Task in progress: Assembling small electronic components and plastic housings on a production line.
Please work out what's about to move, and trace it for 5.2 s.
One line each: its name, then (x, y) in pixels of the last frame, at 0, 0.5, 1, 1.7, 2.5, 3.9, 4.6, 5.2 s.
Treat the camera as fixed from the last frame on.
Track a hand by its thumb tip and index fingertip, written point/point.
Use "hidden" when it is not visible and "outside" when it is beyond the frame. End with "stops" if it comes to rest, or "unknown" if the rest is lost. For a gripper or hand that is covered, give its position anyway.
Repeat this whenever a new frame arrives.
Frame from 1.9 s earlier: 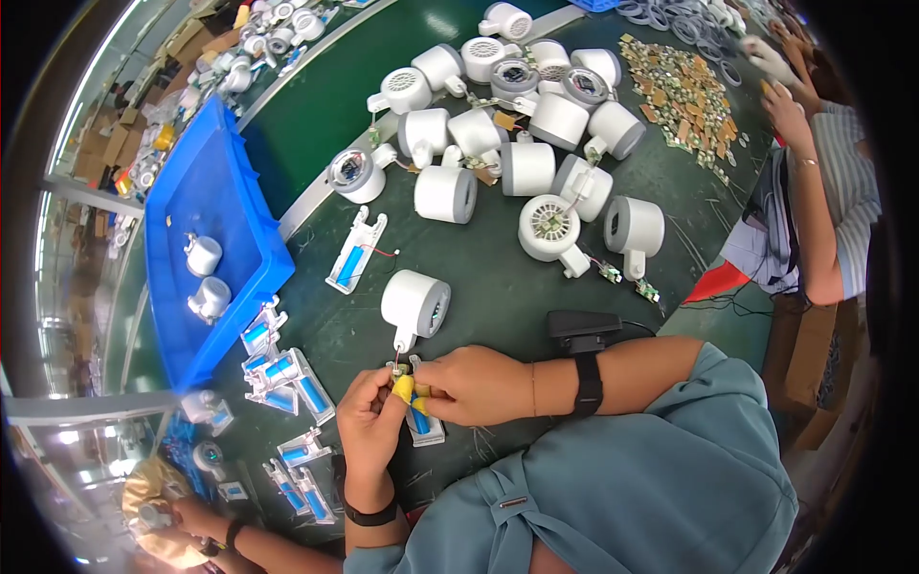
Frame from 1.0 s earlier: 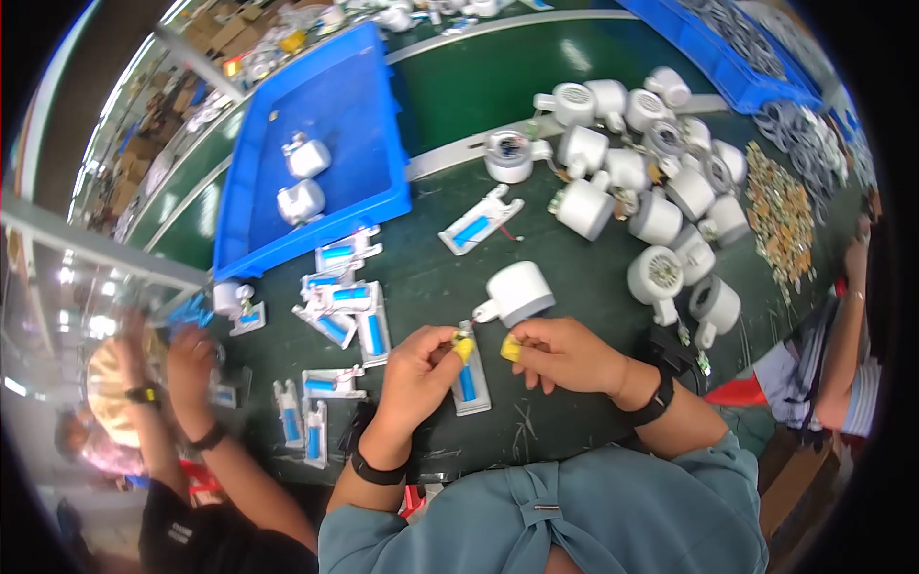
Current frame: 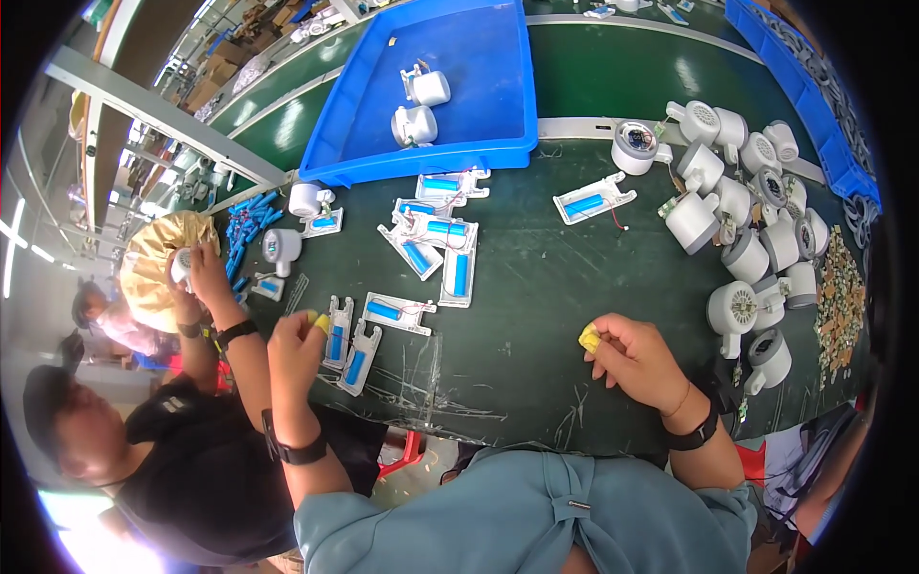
white fan head with circuit board: (732, 309) (732, 309) (736, 308) (621, 295) (627, 295) (628, 296) (628, 293) (618, 294)
white handle shell with blue battery: (359, 359) (449, 403) (501, 411) (554, 389) (570, 371) hidden hidden hidden
left hand: (317, 321)/(309, 309) (436, 376)/(443, 360) (485, 371)/(495, 351) (542, 369)/(558, 358) (553, 360)/(569, 353) (559, 371)/(569, 355) (560, 360)/(571, 346) (551, 362)/(563, 347)
right hand: (597, 347)/(587, 343) (587, 388)/(587, 377) (718, 388)/(729, 367) (594, 359)/(575, 352) (590, 370)/(578, 367) (587, 369)/(585, 365) (571, 373)/(589, 372) (563, 374)/(582, 371)

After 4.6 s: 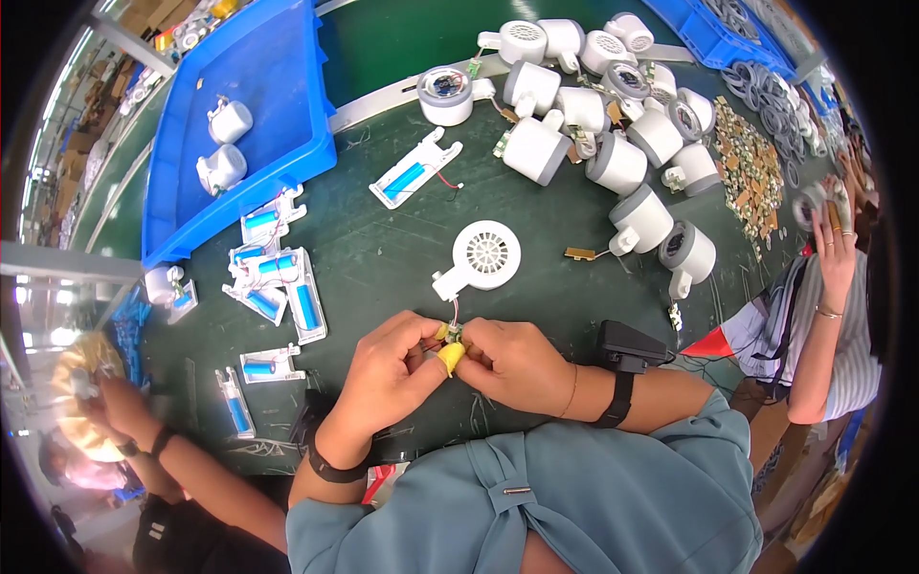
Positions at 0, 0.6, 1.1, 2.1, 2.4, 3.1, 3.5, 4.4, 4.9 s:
white fan head with circuit board: (485, 254) (476, 259) (478, 259) (496, 287) (491, 307) (420, 259) (420, 259) (420, 259) (398, 259)
white handle shell with blue battery: hidden hidden (439, 386) (375, 353) (357, 344) stops
left hand: (440, 353)/(444, 334) (433, 357)/(438, 337) (428, 358)/(442, 339) (397, 374)/(403, 354) (463, 379)/(480, 348) (480, 390)/(504, 359) unknown
right hand: (459, 360)/(476, 352) (451, 365)/(468, 354) (457, 363)/(466, 355) (504, 376)/(508, 390) (501, 389)/(507, 406) (509, 410)/(511, 425) (496, 363)/(482, 359) (504, 353)/(503, 342) (410, 290)/(398, 234)

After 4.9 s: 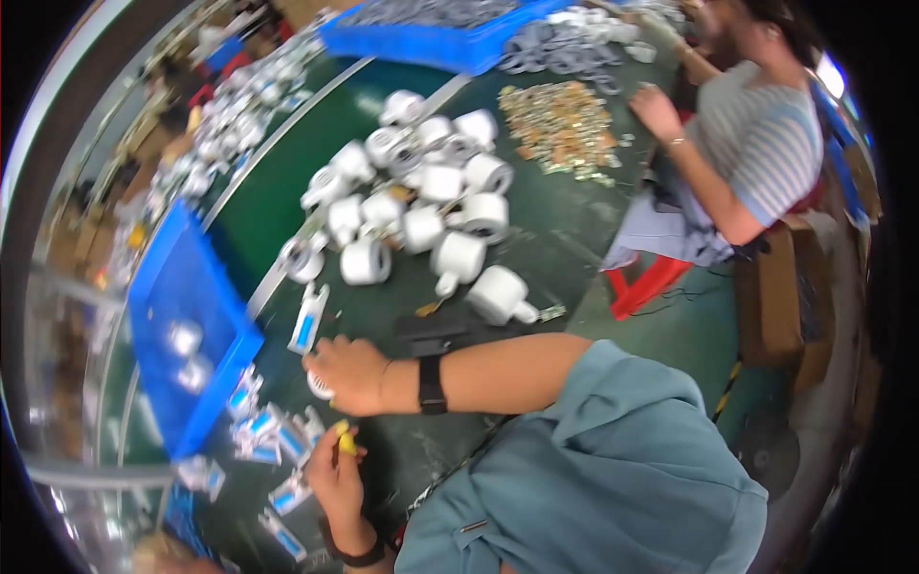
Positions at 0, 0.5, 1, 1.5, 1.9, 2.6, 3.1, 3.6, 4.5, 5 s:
white fan head with circuit board: (322, 382) (520, 186) (557, 170) (557, 170) (557, 170) hidden hidden hidden hidden hidden
white fan head with circuit board: (497, 294) (497, 294) (492, 295) (390, 343) (377, 347) (378, 348) (374, 343) (372, 346) (367, 346) (363, 352)
white handle shell with blue battery: (309, 429) (309, 429) (309, 429) (309, 429) (313, 444) (363, 442) (349, 421) (331, 416) (327, 414) (324, 425)
left hand: (345, 441)/(342, 423) (354, 444)/(352, 429) (356, 442)/(355, 426) (356, 453)/(354, 434) (297, 431)/(291, 419) (374, 437)/(380, 423) (380, 427)/(378, 412) (386, 428)/(374, 416) (389, 429)/(382, 414) (387, 424)/(369, 408)
right hand: (344, 398)/(315, 366) (516, 214)/(518, 158) (497, 313)/(497, 257) (412, 373)/(399, 316) (457, 346)/(437, 326) (427, 406)/(422, 411) (402, 407)/(401, 419) (406, 413)/(404, 421) (405, 410)/(407, 415) (406, 371)/(375, 332)

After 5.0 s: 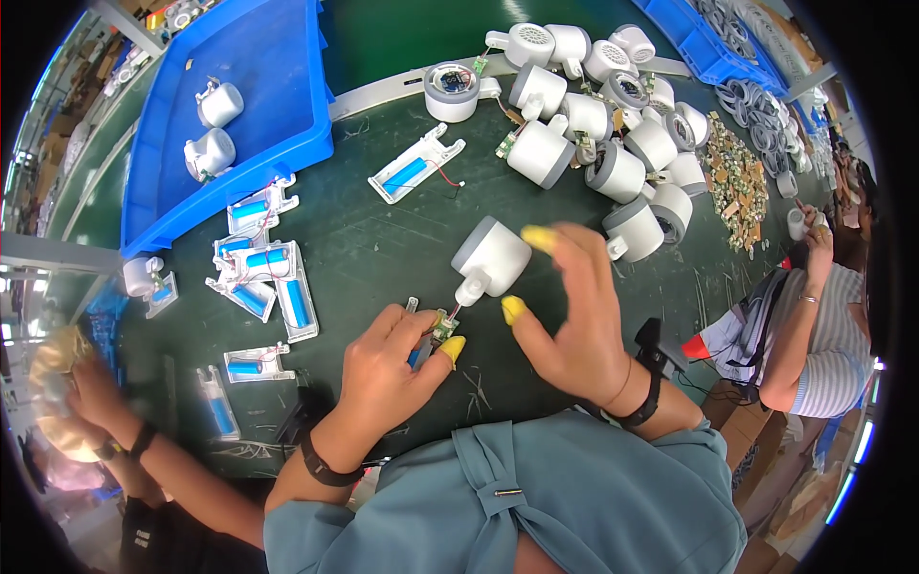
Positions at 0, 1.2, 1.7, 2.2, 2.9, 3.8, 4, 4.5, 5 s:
white fan head with circuit board: (491, 257) (508, 274) (508, 277) (507, 272) (148, 311) (121, 307) (121, 307) (121, 307) hidden
white fan head with circuit board: (633, 230) (633, 230) (633, 230) (633, 230) (633, 230) (633, 230) (627, 232) (614, 241) (609, 244)
white handle shell with blue battery: (416, 344) (439, 349) (440, 348) (433, 349) (157, 372) (146, 376) (146, 376) (146, 376) hidden
white handle shell with blue battery: (218, 403) (218, 403) (218, 403) (218, 403) (218, 403) (355, 430) (410, 420) (424, 377) (419, 377)
left hand: (445, 349)/(436, 319) (450, 357)/(450, 328) (447, 358)/(449, 329) (444, 353)/(450, 325) (148, 363)/(139, 348) (308, 392)/(315, 387) (385, 393)/(393, 386) (414, 352)/(416, 338) (411, 361)/(414, 345)
right hand: (524, 310)/(533, 250) (502, 316)/(535, 233) (506, 315)/(533, 238) (507, 315)/(531, 241) (498, 331)/(488, 267) (561, 297)/(571, 261) (551, 282)/(562, 261) (564, 310)/(553, 278) (590, 314)/(577, 299)

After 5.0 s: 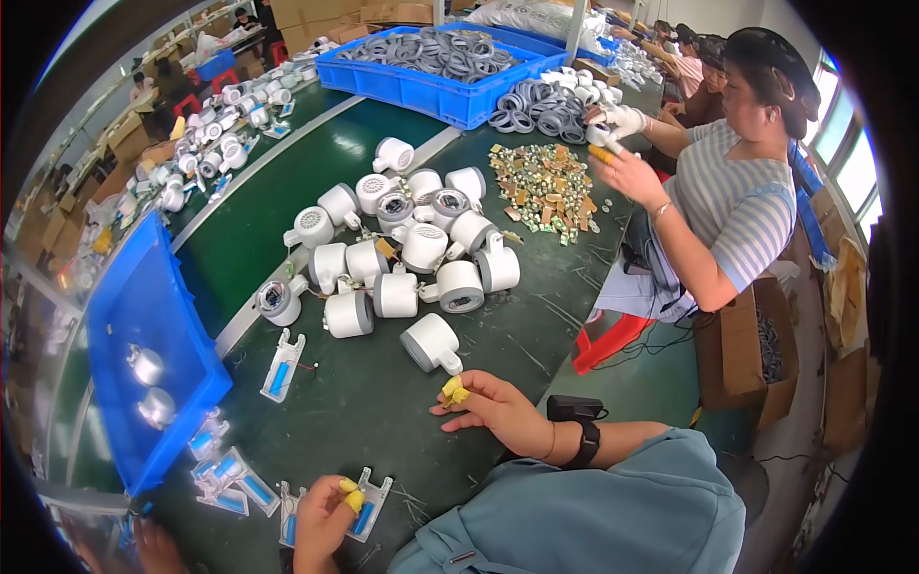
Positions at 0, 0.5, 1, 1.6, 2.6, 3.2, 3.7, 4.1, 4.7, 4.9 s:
white fan head with circuit board: (429, 343) (378, 379) (369, 369) (345, 381) (345, 387) (346, 398) (343, 400) (348, 402) (350, 410) (351, 411)
white handle shell with blue battery: (368, 507) (367, 506) (356, 505) (362, 475) (366, 472) (374, 474) (375, 476) (352, 491) (368, 477) (370, 479)
left hand: (358, 498)/(353, 487) (355, 497)/(349, 488) (345, 495)/(341, 485) (356, 473)/(350, 459) (358, 477)/(351, 458) (367, 479)/(359, 462) stops
right hand: (459, 396)/(443, 392) (396, 451)/(383, 447) (369, 429)/(360, 403) (379, 450)/(355, 446) (386, 456)/(378, 460) (389, 455)/(379, 454) (385, 457)/(375, 453) (394, 427)/(363, 398) (384, 430)/(359, 371) (387, 435)/(357, 377)

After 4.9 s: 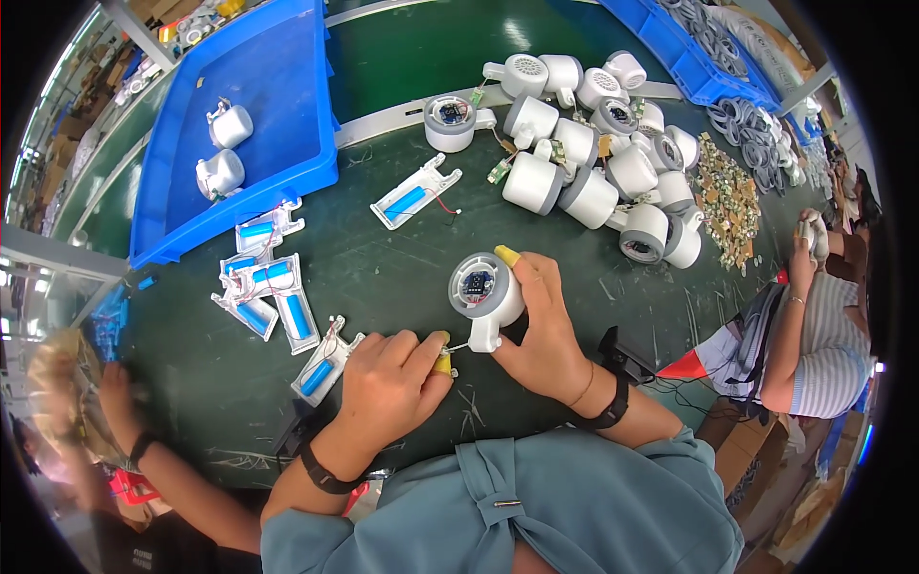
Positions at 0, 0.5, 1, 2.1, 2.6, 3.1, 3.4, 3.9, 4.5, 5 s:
white fan head with circuit board: (485, 288) (485, 289) (457, 314) (155, 329) (155, 329) (155, 329) (155, 329) hidden hidden hidden
white fan head with circuit board: (449, 122) (449, 122) (449, 122) (449, 122) (449, 122) (463, 133) (442, 252) (493, 240) (459, 218) (453, 217)
white handle shell with blue battery: (448, 372) (448, 371) (410, 396) (160, 368) (160, 368) (160, 368) (160, 368) hidden hidden hidden
white handle shell with blue battery: (414, 194) (414, 194) (414, 194) (412, 274) (444, 269) (444, 269) (444, 269) (444, 269) (443, 305) (442, 332)
left hand: (437, 369)/(443, 339) (438, 367)/(443, 338) (428, 385)/(437, 362) (426, 231)/(422, 209) (409, 158)/(413, 107) (470, 153)/(461, 102) (423, 279)/(463, 221) (399, 276)/(435, 216) (425, 319)/(423, 296) (415, 320)/(417, 304)
right hand: (490, 331)/(509, 253) (491, 329)/(504, 254) (479, 342)/(484, 270) (474, 326)/(466, 305) (486, 302)/(474, 290) (486, 290)/(469, 281) (507, 281)/(498, 254) (511, 291)/(504, 299) (437, 296)/(427, 310) (434, 301)/(429, 311)

